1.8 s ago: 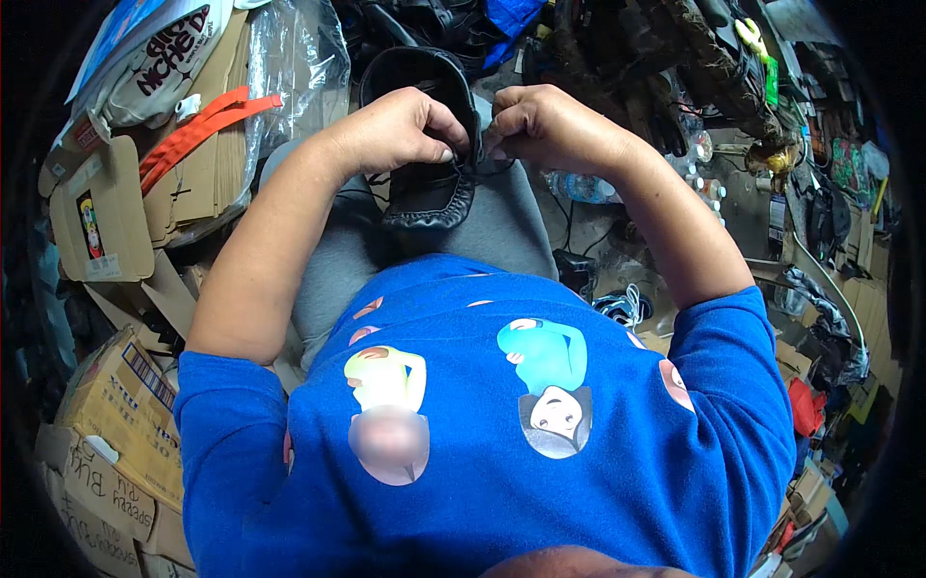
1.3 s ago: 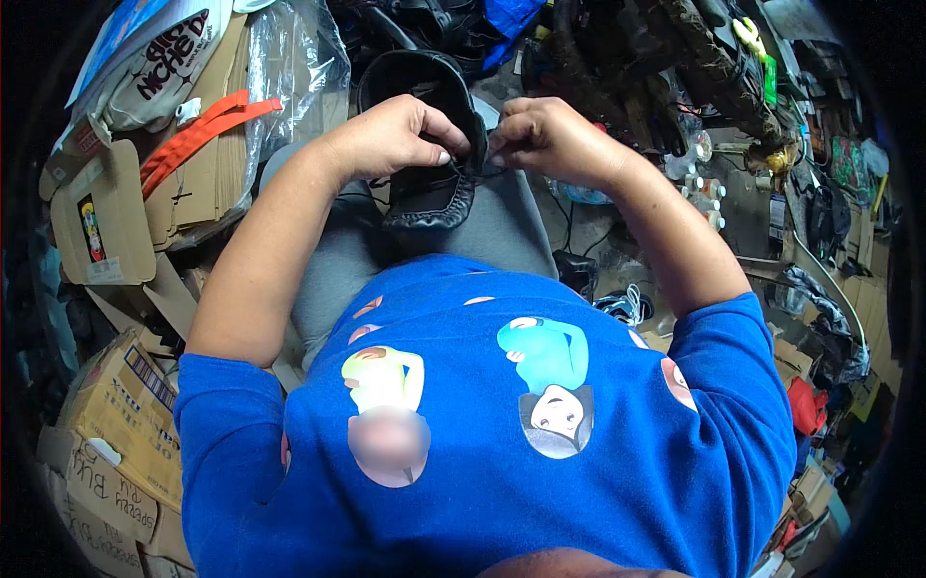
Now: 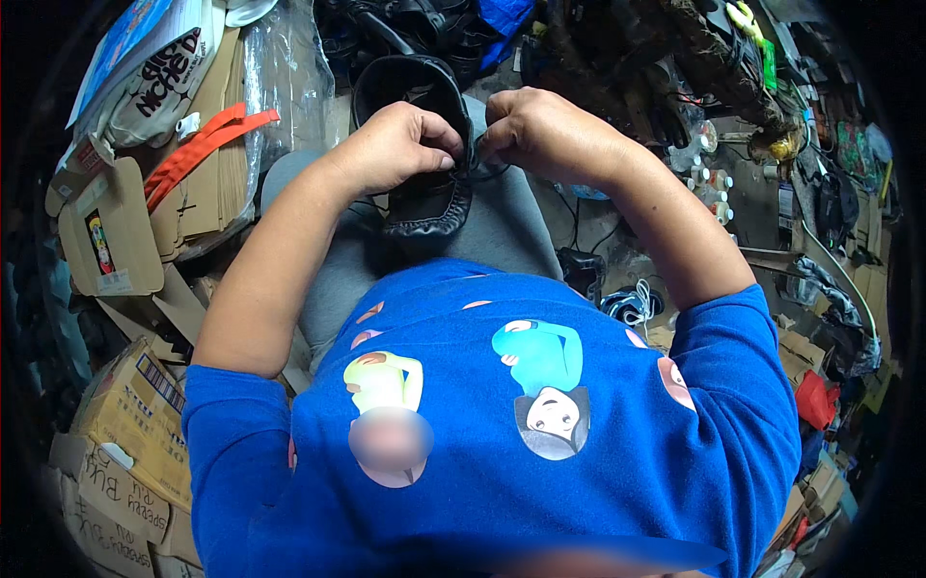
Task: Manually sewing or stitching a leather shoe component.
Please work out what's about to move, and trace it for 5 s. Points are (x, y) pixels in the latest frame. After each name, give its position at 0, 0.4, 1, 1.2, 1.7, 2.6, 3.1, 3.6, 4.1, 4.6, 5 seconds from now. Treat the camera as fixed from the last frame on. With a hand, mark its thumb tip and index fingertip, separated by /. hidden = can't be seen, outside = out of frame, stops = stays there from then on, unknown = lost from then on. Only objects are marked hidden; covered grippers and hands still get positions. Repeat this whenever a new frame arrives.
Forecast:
right hand: (499, 157)/(487, 154) (515, 160)/(497, 156) (506, 151)/(493, 148) (506, 158)/(491, 152) (520, 179)/(495, 168) (499, 180)/(487, 170) (488, 172)/(481, 160) (497, 161)/(484, 153) stops

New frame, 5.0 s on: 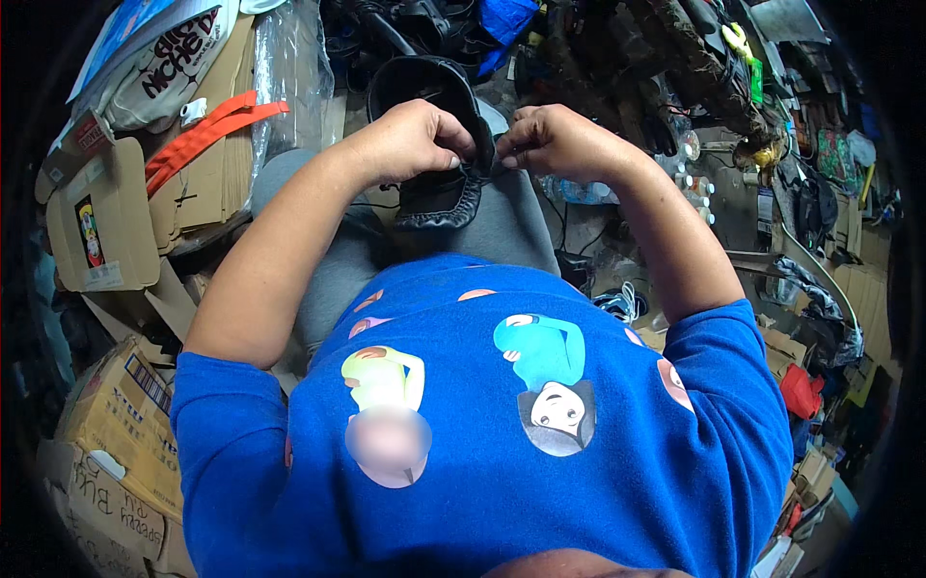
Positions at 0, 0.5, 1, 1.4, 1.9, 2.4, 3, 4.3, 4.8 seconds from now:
black leather shoe upper: (435, 143) (433, 141) (438, 140) (437, 139) (406, 146) (407, 156) (399, 159) (406, 162) (408, 161)
black leather lace: (499, 159) (501, 162) (503, 165) (503, 163) (457, 149) (449, 155) (447, 154) (458, 150) (459, 150)
left hand: (451, 165)/(468, 153) (461, 163)/(470, 152) (458, 171)/(476, 154) (459, 166)/(475, 149) (421, 158)/(422, 131) (388, 188)/(391, 176) (52, 407)/(55, 289) (402, 196)/(409, 182) (401, 192)/(411, 180)
right hand: (511, 164)/(497, 156) (511, 166)/(506, 158) (504, 168)/(495, 162) (505, 165)/(494, 159) (472, 162)/(459, 153) (463, 160)/(450, 154) (462, 158)/(445, 151) (470, 147)/(454, 151) (470, 147)/(456, 151)

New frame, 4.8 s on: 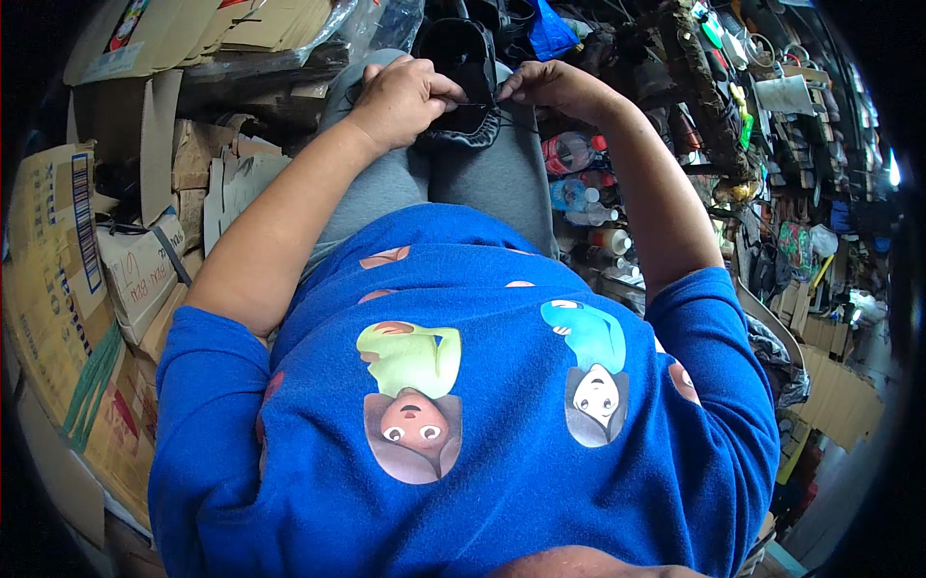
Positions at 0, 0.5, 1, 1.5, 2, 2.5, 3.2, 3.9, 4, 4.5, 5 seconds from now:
left hand: (444, 107)/(457, 101) (449, 108)/(459, 103) (454, 118)/(455, 112) (449, 109)/(456, 104) (436, 106)/(446, 98) (447, 107)/(454, 103) (452, 112)/(458, 109) (452, 112)/(452, 108) (449, 111)/(452, 109) (458, 116)/(453, 112) (449, 125)/(446, 115)
right hand: (514, 99)/(501, 98) (515, 104)/(502, 100) (516, 113)/(499, 104) (515, 107)/(500, 101) (526, 96)/(485, 74) (527, 110)/(512, 89) (519, 112)/(513, 88) (515, 117)/(500, 105) stops

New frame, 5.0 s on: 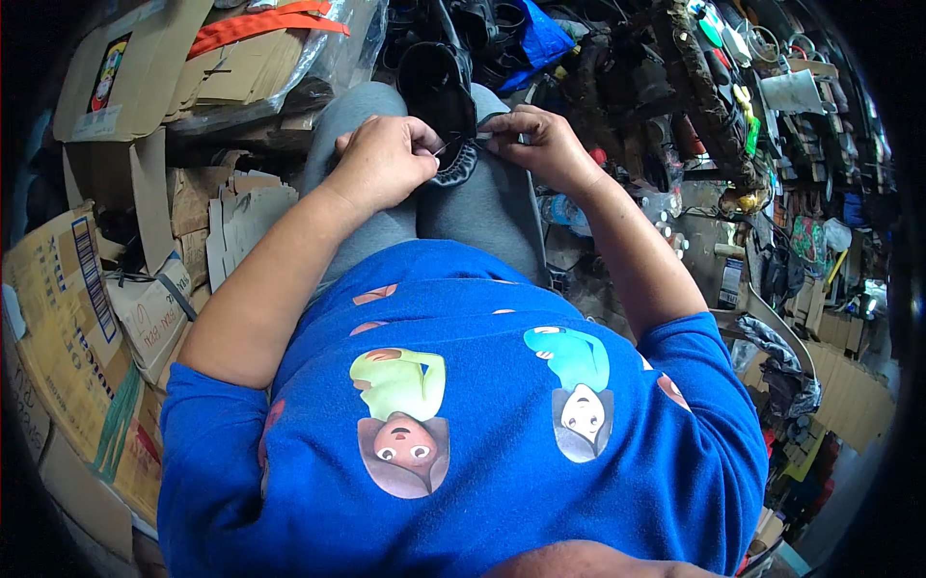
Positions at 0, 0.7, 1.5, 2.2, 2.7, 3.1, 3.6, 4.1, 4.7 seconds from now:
left hand: (430, 161)/(428, 149) (427, 149)/(430, 135) (416, 142)/(421, 135) (438, 120)/(440, 106) (443, 132)/(444, 125) (421, 106)/(420, 92) (431, 148)/(431, 135) (442, 148)/(439, 129) (415, 148)/(417, 145)
right hand: (493, 147)/(484, 132) (487, 143)/(478, 127) (482, 140)/(468, 127) (484, 140)/(471, 130) (487, 141)/(473, 129) (487, 141)/(473, 128) (479, 140)/(467, 127) (473, 135)/(469, 123) (488, 128)/(491, 123)

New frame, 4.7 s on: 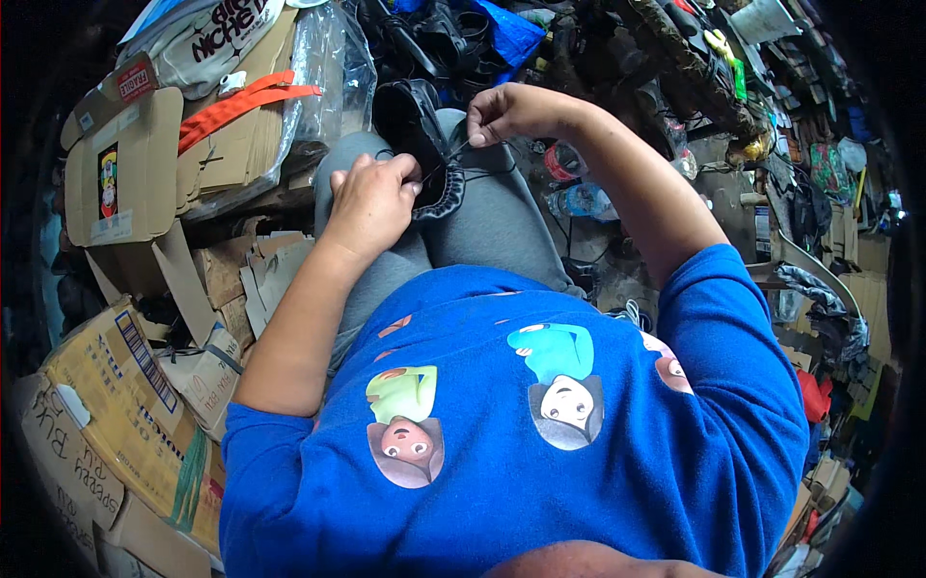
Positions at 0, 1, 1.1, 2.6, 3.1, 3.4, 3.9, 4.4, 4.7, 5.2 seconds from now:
black leather lace: (462, 140) (462, 155) (463, 156) (487, 119) (468, 131) (469, 136) (472, 141) (461, 137) hidden hidden
left hand: (410, 187)/(413, 182) (418, 180)/(428, 178) (417, 182)/(427, 180) (379, 162)/(353, 136) (437, 161)/(442, 150) (442, 167)/(453, 153) (437, 164)/(458, 149) (436, 165)/(454, 155) (429, 165)/(436, 155) (433, 152)/(443, 138)
right hand: (474, 149)/(477, 143) (479, 147)/(472, 146) (479, 147)/(472, 147) (537, 127)/(528, 116) (486, 146)/(480, 141) (479, 157)/(470, 149) (486, 162)/(472, 155) (484, 152)/(466, 156) (465, 160)/(468, 154) (474, 154)/(469, 150)

